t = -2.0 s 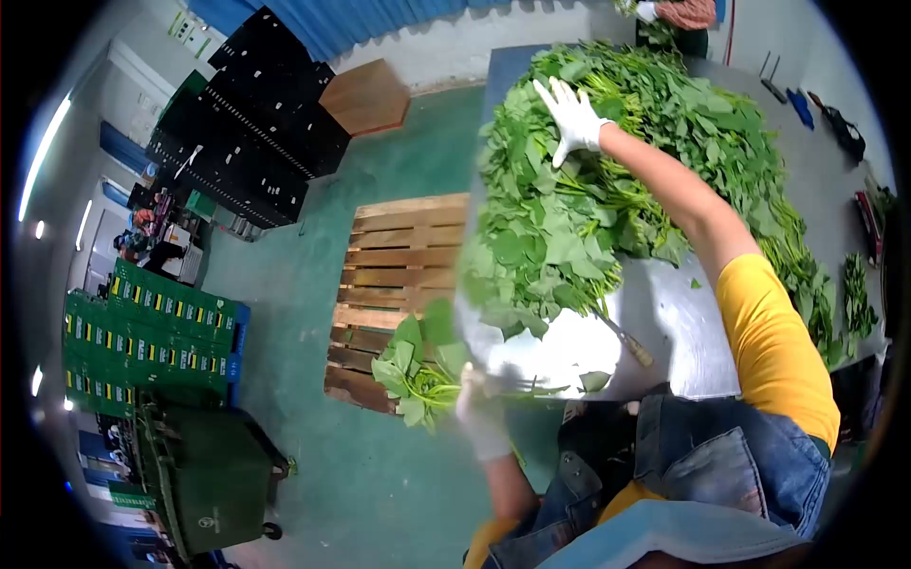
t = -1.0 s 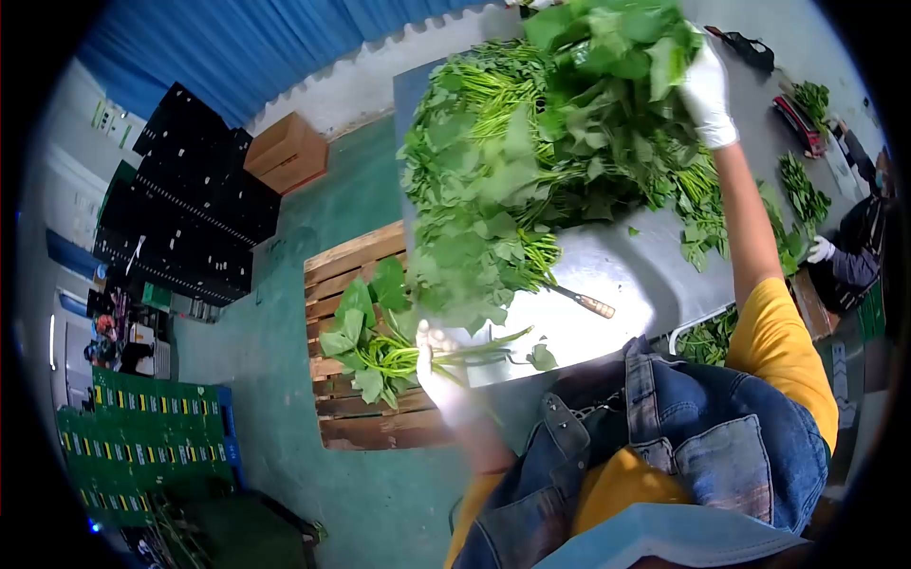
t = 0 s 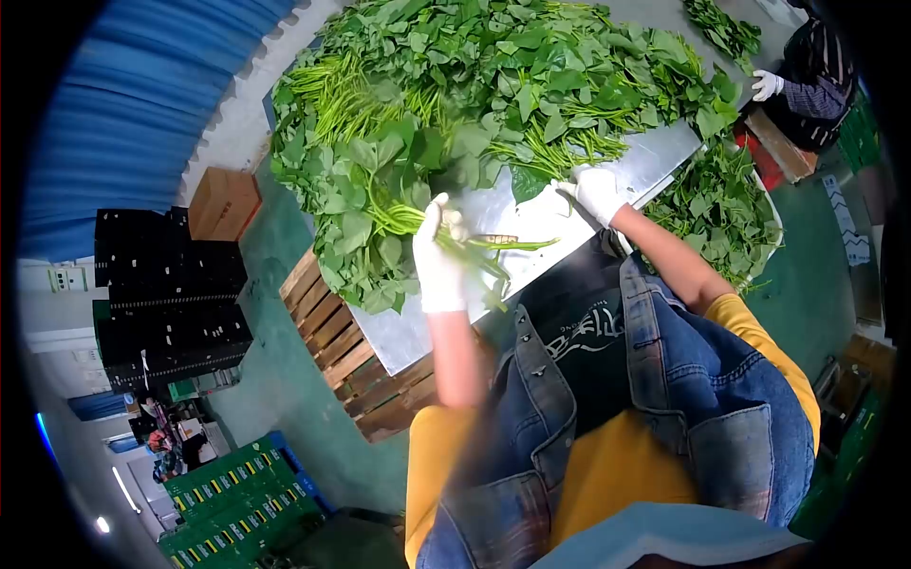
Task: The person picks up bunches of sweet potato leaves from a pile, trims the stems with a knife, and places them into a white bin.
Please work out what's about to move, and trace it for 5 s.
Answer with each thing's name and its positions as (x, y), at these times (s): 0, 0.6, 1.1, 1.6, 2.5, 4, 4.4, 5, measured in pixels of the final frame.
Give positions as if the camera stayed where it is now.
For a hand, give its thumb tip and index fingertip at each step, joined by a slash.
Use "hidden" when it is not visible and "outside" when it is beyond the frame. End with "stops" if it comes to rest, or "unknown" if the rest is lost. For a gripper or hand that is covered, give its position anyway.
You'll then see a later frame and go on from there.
bunch of sweet potato leaves: (396, 216) (391, 233) (466, 144) (527, 122) (541, 121) (425, 171) (446, 172) (486, 138)
left hand: (431, 206)/(443, 197) (440, 214)/(450, 204) (537, 166)/(536, 151) (571, 171)/(570, 154) (600, 162)/(592, 157) (472, 171)/(483, 166) (505, 174)/(505, 164) (556, 160)/(558, 148)
right hand: (564, 187)/(574, 182) (587, 153)/(581, 164) (608, 168)/(627, 184) (616, 202)/(602, 187) (614, 152)/(603, 148) (644, 122)/(634, 107) (651, 109)/(647, 105) (587, 182)/(598, 176)

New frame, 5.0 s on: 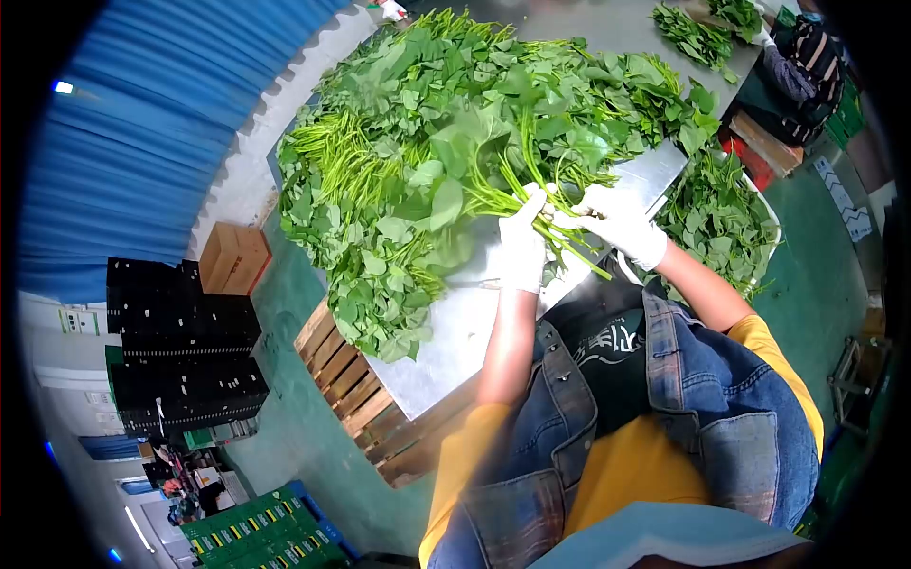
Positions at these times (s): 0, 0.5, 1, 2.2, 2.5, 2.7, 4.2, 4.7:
bunch of sweet potato leaves: (481, 188) (510, 182) (423, 219) (494, 178) (513, 178) (521, 172) (409, 248) (443, 196)
left hand: (548, 201)/(548, 189) (565, 211)/(557, 200) (466, 207)/(468, 200) (552, 203)/(550, 192) (568, 201)/(567, 189) (573, 200)/(570, 186) (455, 233)/(455, 225) (505, 200)/(487, 196)
right hand: (577, 219)/(587, 212) (560, 190)/(553, 194) (686, 229)/(691, 210) (595, 208)/(585, 220) (587, 225)/(582, 219) (569, 203)/(572, 201) (531, 150)/(523, 146) (549, 207)/(541, 205)

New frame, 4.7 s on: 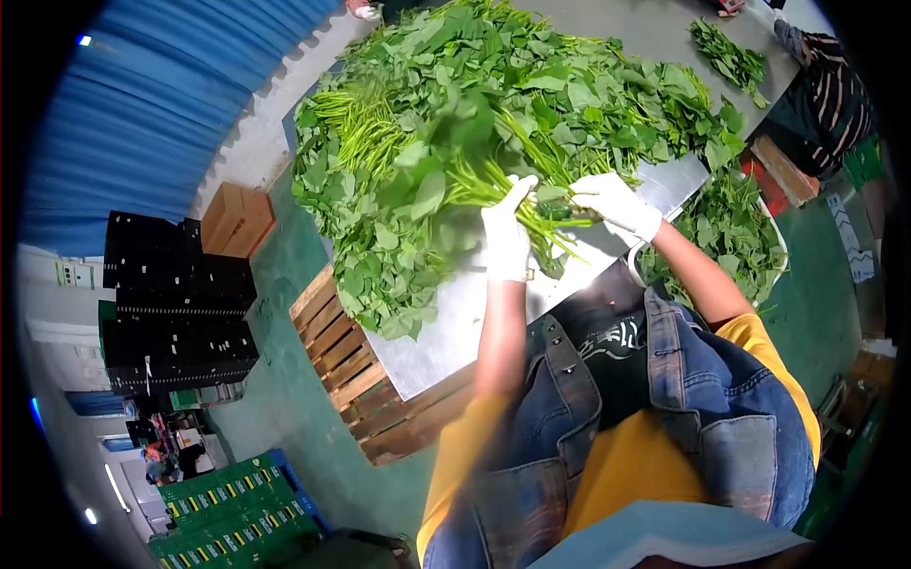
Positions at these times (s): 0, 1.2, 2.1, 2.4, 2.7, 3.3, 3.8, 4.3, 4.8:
bunch of sweet potato leaves: (470, 176) (444, 192) (424, 206) (441, 212) (424, 234) (498, 171) (500, 174) (477, 185) (437, 229)
left hand: (532, 188)/(515, 183) (510, 190)/(508, 185) (479, 214)/(476, 199) (488, 217)/(480, 201) (471, 228)/(464, 216) (550, 198)/(542, 187) (552, 200)/(543, 188) (518, 197)/(509, 191) (476, 227)/(473, 217)
right hand: (577, 202)/(568, 198) (690, 236)/(687, 220) (682, 264)/(684, 251) (602, 199)/(604, 193) (582, 171)/(584, 170) (582, 231)/(578, 219) (619, 213)/(610, 214) (643, 192)/(637, 189) (642, 139)/(643, 135)

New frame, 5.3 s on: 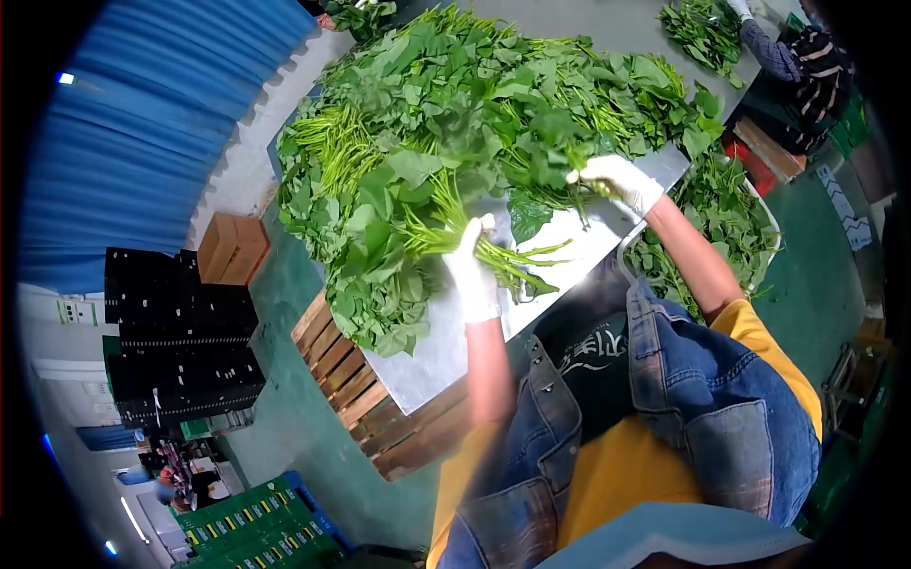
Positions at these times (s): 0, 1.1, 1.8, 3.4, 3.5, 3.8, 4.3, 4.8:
bunch of sweet potato leaves: (430, 222) (426, 245) (455, 185) (422, 211) (428, 212) (421, 223) (479, 165) (498, 169)
left hand: (476, 223)/(473, 211) (468, 232)/(469, 231) (511, 204)/(500, 196) (467, 222)/(457, 203) (478, 220)/(464, 205) (471, 223)/(458, 217) (533, 180)/(518, 171) (554, 201)/(542, 189)
right hand: (582, 178)/(574, 178) (596, 146)/(594, 140) (572, 223)/(570, 214) (620, 226)/(627, 215) (579, 229)/(592, 229) (580, 195)/(580, 201) (584, 228)/(581, 218) (579, 214)/(559, 201)

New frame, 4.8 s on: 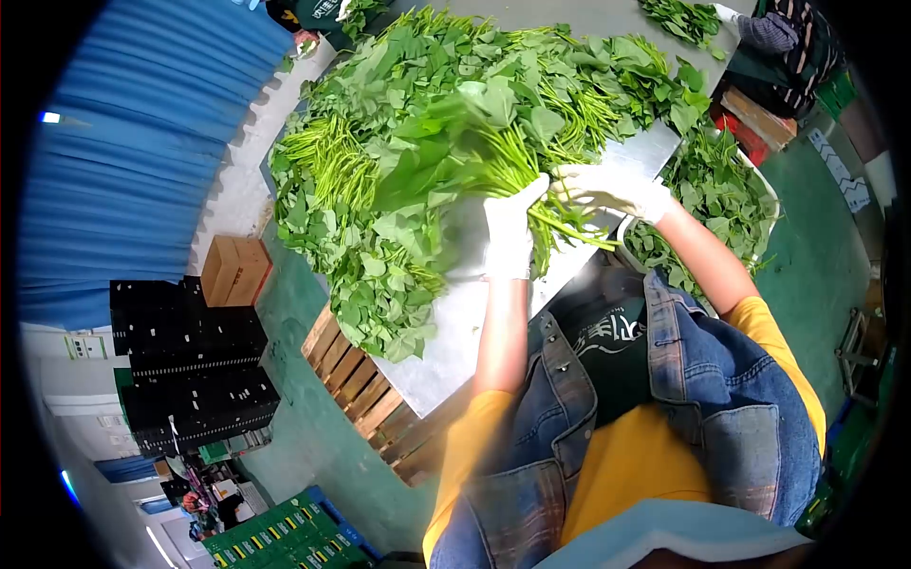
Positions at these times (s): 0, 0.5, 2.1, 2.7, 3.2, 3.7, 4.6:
bunch of sweet potato leaves: (487, 162) (501, 168) (429, 205) (463, 184) (407, 219) (403, 237) (437, 200)
left hand: (547, 189)/(533, 178) (553, 189)/(542, 179) (492, 214)/(487, 199) (526, 202)/(513, 191) (462, 209)/(455, 201) (448, 227)/(444, 221) (498, 197)/(494, 188)
right hand: (572, 199)/(551, 188) (566, 157)/(551, 161) (519, 203)/(524, 194) (527, 210)/(523, 192) (660, 229)/(645, 211) (577, 157)/(581, 153) (543, 175)/(545, 173)

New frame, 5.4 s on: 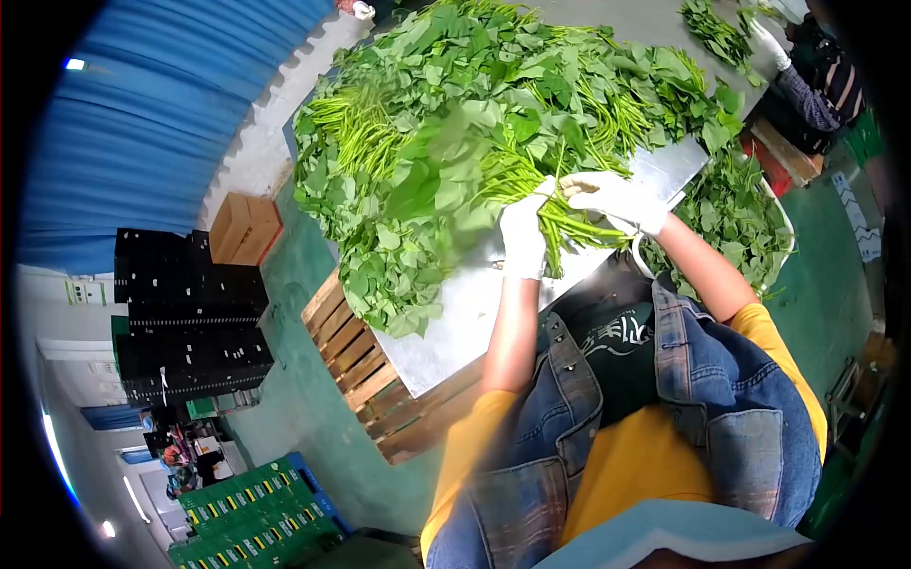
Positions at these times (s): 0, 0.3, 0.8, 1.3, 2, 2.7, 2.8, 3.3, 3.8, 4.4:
bunch of sweet potato leaves: (492, 176) (507, 175) (522, 169) (460, 180) (440, 202) (440, 217) (433, 229) (421, 251) (416, 250) (427, 241)
left hand: (550, 185)/(553, 185) (563, 189)/(545, 170) (575, 197)/(561, 181) (510, 189)/(514, 185) (506, 212)/(498, 201) (502, 219)/(494, 215) (493, 226)/(486, 223) (477, 243)/(472, 242) (470, 250)/(464, 247) (479, 234)/(467, 226)
right hand: (573, 202)/(566, 198) (558, 183)/(552, 175) (574, 184)/(568, 176) (651, 219)/(654, 224) (696, 161)/(674, 157) (524, 281)/(507, 253) (517, 288)/(506, 272) (501, 294)/(497, 290) (483, 262)/(473, 234) (488, 200)/(490, 208)

